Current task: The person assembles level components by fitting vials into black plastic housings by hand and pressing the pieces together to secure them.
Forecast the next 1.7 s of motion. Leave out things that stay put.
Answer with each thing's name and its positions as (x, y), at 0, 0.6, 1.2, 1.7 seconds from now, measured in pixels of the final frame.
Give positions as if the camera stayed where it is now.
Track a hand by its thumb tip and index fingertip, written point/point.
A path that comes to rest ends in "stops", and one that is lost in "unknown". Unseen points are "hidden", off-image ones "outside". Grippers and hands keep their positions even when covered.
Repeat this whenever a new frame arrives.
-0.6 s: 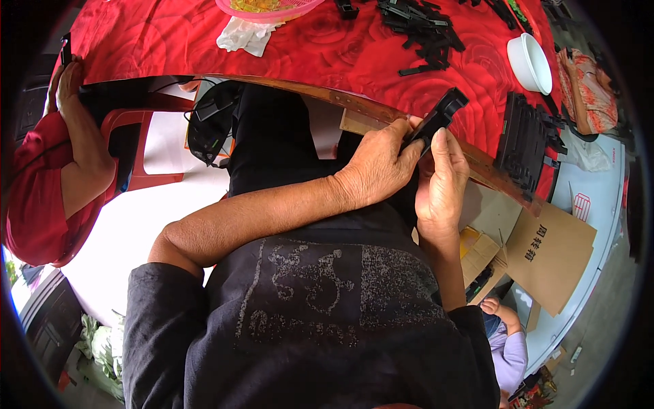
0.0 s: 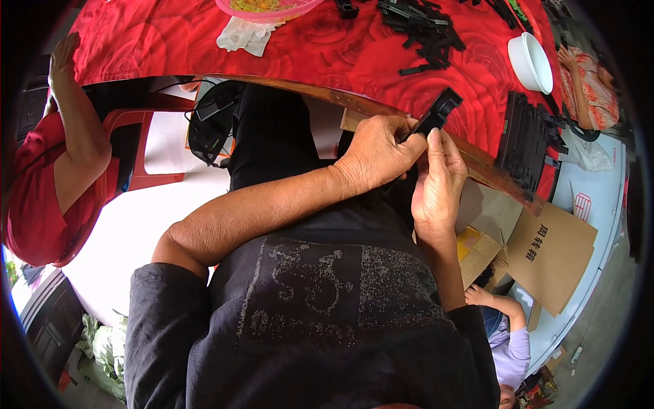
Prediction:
left hand: (421, 139)/(411, 145) (416, 145)/(409, 144) (405, 154)/(403, 144) (397, 163)/(402, 147)

